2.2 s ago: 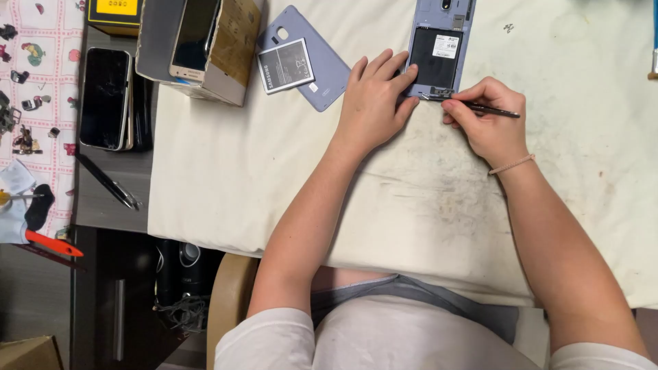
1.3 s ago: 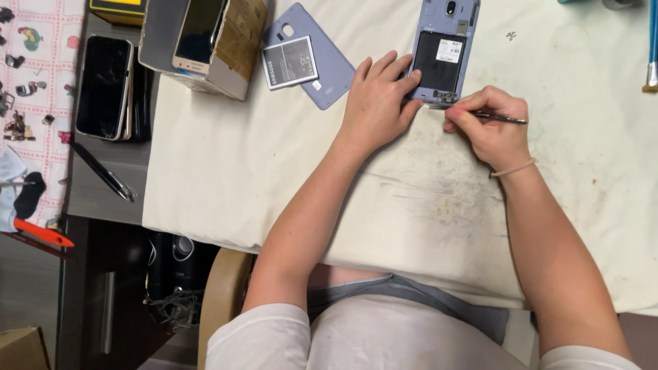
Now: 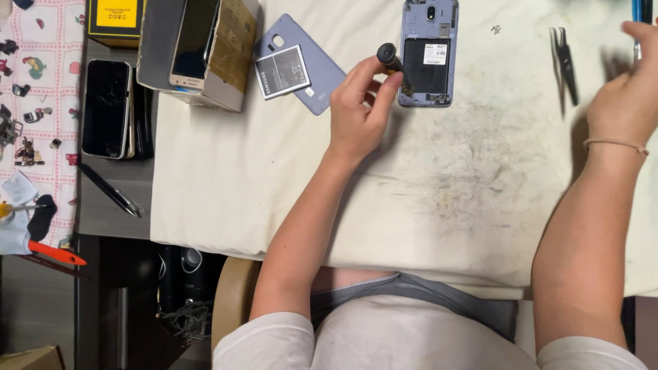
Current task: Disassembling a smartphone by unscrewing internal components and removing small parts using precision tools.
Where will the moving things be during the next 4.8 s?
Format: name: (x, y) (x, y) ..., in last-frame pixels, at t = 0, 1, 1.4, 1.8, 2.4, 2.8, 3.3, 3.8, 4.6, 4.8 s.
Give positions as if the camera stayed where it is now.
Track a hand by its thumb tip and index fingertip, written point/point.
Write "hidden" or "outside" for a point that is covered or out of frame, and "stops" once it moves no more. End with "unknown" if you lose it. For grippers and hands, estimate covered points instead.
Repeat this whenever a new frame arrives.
black and yellow precision screwdriver: (394, 66) (491, 68) (486, 68) (463, 96) (463, 89) (462, 83) (462, 77) stops
left hand: (393, 77)/(396, 67) (415, 105)/(418, 75) (414, 106)/(417, 75) (461, 73)/(486, 64) (471, 85)/(483, 61) (457, 85)/(472, 53) (456, 89)/(481, 62) (453, 90)/(480, 63) (456, 103)/(480, 63) (455, 100)/(481, 57)
right hand: (637, 83)/(624, 25) (452, 83)/(468, 72) (449, 85)/(465, 74) (442, 90)/(447, 79) (442, 86)/(451, 95) (448, 88)/(439, 95) (435, 90)/(440, 73) (427, 101)/(441, 66) (437, 92)/(440, 80) (443, 84)/(456, 70)

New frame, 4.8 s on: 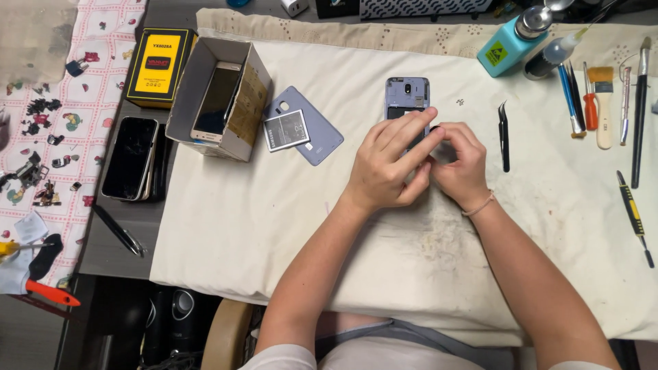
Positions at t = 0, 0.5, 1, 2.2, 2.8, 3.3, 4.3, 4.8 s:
black and yellow precision screwdriver: (435, 141) (432, 137) (430, 134) hidden hidden hidden (434, 141) (416, 136)
left hand: (429, 160)/(445, 129) (424, 156)/(443, 124) (426, 155)/(449, 130) (418, 173)/(441, 134) (424, 173)/(446, 135) (422, 170)/(443, 133) (423, 166)/(446, 134) (417, 140)/(412, 129)
right hand: (421, 147)/(431, 137) (420, 153)/(421, 145) (415, 156)/(415, 136) (423, 153)/(434, 138) (416, 158)/(435, 118) (416, 158)/(432, 123) (412, 161)/(421, 133) (495, 128)/(506, 112)

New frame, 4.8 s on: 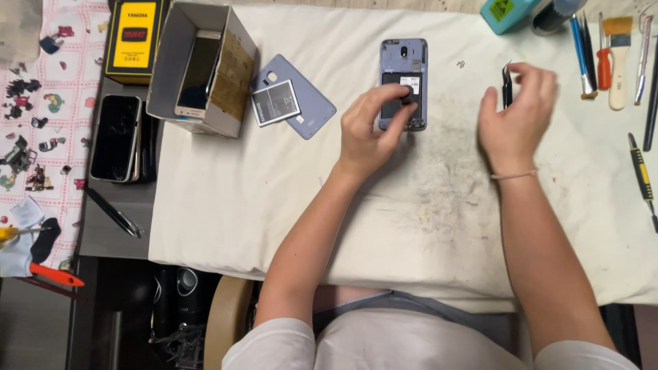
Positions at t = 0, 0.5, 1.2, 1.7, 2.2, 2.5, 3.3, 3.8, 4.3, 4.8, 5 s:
black curved tweezers: (507, 90) (499, 94) (517, 95) (451, 119) (455, 122) (453, 123) (457, 119) (459, 116) (456, 122) (459, 118) (455, 125)
black and yellow precision screwdriver: (408, 101) (358, 94) stops
left hand: (410, 105)/(403, 93) (432, 112)/(398, 54) (470, 311)/(523, 264) (398, 124)/(392, 115) stops
right hand: (496, 89)/(509, 70) (506, 95)/(489, 83) (504, 83)/(508, 91) (430, 117)/(444, 111) (432, 123)/(440, 127) (430, 124)/(439, 126) (430, 117)/(441, 126) (433, 109)/(445, 124) (430, 120)/(441, 128) (432, 110)/(442, 123) (429, 120)/(436, 127)

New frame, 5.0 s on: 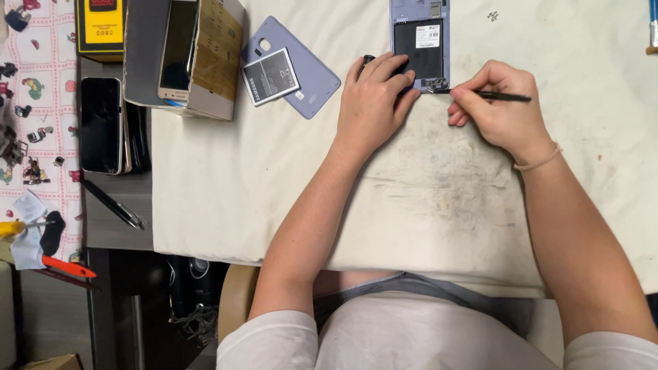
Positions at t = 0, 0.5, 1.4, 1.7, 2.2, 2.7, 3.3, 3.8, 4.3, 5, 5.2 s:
black curved tweezers: (485, 95) (481, 100) (488, 90) (539, 61) (535, 43) (552, 44) stops
black and yellow precision screwdriver: (368, 60) (368, 60) (368, 60) (368, 60) (368, 60) (362, 76) (538, 53) (515, 53) (512, 52) (478, 61) (479, 61)
left hand: (415, 90)/(411, 81) (415, 90)/(411, 82) (414, 90)/(409, 82) (412, 91)/(408, 84) (412, 93)/(409, 80) (363, 84)/(351, 89) (412, 94)/(413, 77) stops
right hand: (452, 89)/(461, 97) (451, 89)/(460, 102) (458, 76)/(468, 94) (516, 37)/(524, 55) (518, 31)/(533, 31) (515, 55)/(564, 17) (486, 51)/(626, 26) (472, 65)/(563, 22) (472, 65)/(568, 22) (473, 72)/(503, 47) (466, 66)/(507, 44)

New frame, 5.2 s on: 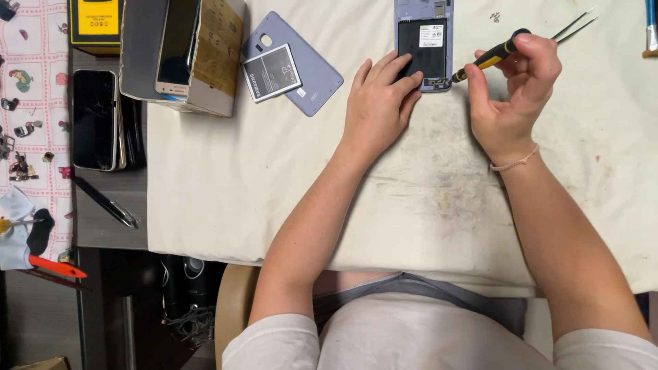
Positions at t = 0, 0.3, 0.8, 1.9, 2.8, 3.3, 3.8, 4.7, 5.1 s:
black and yellow precision screwdriver: (488, 59) (461, 69) (472, 35) hidden (487, 36) (493, 31) (496, 38) stops
left hand: (417, 91)/(420, 79) (464, 76)/(480, 30) (487, 33)/(483, 31) (470, 52)/(499, 24) (481, 44)/(489, 46) (487, 49)/(491, 51) (491, 50)/(497, 51) (484, 49)/(498, 45) (481, 51)/(494, 49)
right hand: (472, 64)/(517, 42) (466, 81)/(515, 36) (461, 69)/(460, 56) (462, 66)/(477, 36) (461, 72)/(479, 37) (455, 69)/(466, 56) (455, 77)/(472, 65) (453, 80)/(480, 40) (443, 84)/(473, 47)

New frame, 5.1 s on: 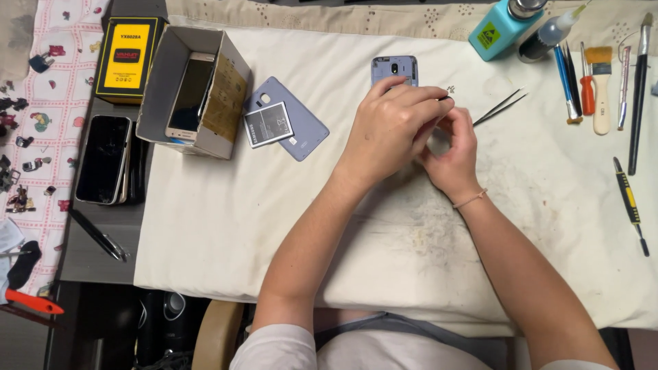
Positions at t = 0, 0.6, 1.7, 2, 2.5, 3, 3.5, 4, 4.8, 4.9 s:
black curved tweezers: (497, 110) (491, 116) (490, 119) (481, 131) (472, 132) (467, 136) (467, 136) (465, 137) (491, 108) (498, 110)
black and yellow precision screwdriver: (444, 105) (426, 101) (342, 131) (342, 131) (342, 131) hidden hidden hidden hidden hidden
left hand: (436, 112)/(446, 111) (437, 99)/(422, 97) (461, 161)/(441, 105) (526, 344)/(563, 342) (427, 157)/(412, 121) (394, 149)/(389, 94) (392, 151)/(390, 95) (393, 150)/(390, 95) (387, 147)/(381, 81) (359, 127)/(358, 90)
right hand: (412, 137)/(434, 109) (505, 132)/(482, 103) (469, 122)/(466, 108) (453, 122)/(455, 121) (440, 128)/(452, 133) (434, 137)/(443, 139) (436, 137)/(446, 139) (435, 138)/(444, 141) (472, 100)/(480, 97) (480, 99)/(487, 90)

